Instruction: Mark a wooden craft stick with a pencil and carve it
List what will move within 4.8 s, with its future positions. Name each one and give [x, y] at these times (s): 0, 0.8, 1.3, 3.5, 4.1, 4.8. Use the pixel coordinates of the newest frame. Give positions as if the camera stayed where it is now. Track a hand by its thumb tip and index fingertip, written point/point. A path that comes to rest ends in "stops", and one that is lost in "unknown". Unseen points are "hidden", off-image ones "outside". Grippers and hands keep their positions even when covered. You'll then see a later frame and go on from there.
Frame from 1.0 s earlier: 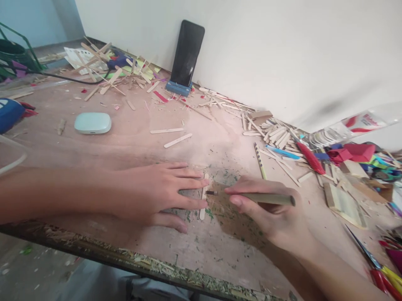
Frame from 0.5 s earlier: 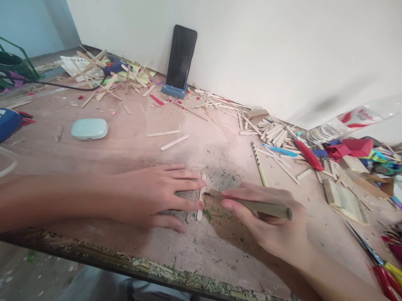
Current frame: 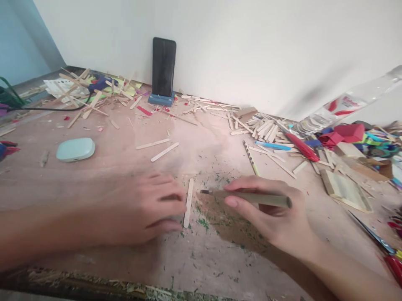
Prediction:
wooden craft stick: [189, 203] [187, 213] [189, 210] [187, 205] stops
wooden-handled carving chisel: [247, 197] [234, 200] [230, 199] [210, 210] [212, 214] [217, 207]
left hand: [181, 221]/[185, 214] [163, 194]/[182, 204] [183, 220]/[190, 206] [185, 225]/[196, 189] stops
right hand: [225, 193]/[227, 192] [222, 203]/[219, 200] [220, 199]/[216, 199] [226, 220]/[226, 232] [216, 219]/[217, 233] [229, 212]/[214, 210]

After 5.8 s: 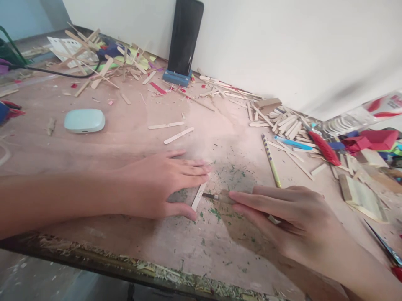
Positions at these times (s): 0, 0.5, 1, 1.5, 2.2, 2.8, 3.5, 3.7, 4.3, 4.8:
wooden craft stick: [200, 193] [199, 193] [199, 195] [199, 194] [195, 196] [198, 188] [199, 205] stops
wooden-handled carving chisel: [232, 201] [232, 200] [232, 204] [232, 204] [237, 201] [237, 199] [230, 209] [229, 207] [225, 211] [226, 212]
left hand: [198, 215]/[212, 177] [199, 216]/[212, 177] [196, 215]/[210, 179] [197, 217]/[210, 180] [181, 175]/[202, 183] [199, 196]/[199, 184] [195, 233]/[210, 181] stops
right hand: [241, 205]/[224, 201] [241, 205]/[225, 202] [250, 219]/[242, 227] [243, 213]/[233, 217] [247, 206]/[231, 202] [248, 205]/[233, 202] [241, 209]/[224, 208] [240, 211]/[222, 208] [252, 230]/[236, 231] [246, 232]/[225, 210]

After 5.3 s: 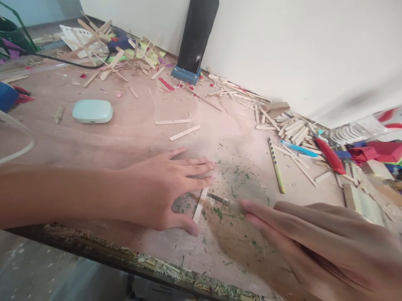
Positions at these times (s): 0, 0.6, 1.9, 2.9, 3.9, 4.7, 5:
right hand: [266, 222]/[246, 210] [250, 216]/[229, 208] [246, 211]/[229, 212] [247, 215]/[229, 213] [248, 211]/[229, 210] [256, 218]/[230, 208] [251, 221]/[230, 208]

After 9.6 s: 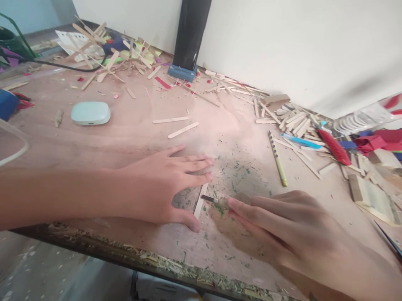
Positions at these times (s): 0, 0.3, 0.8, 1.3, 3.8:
left hand: [201, 230]/[213, 177] [200, 230]/[212, 177] [202, 229]/[213, 178] [201, 230]/[212, 177] [189, 175]/[192, 188]
right hand: [250, 220]/[229, 207] [246, 211]/[229, 205] [250, 227]/[230, 209] [254, 215]/[229, 206] [249, 210]/[227, 200]

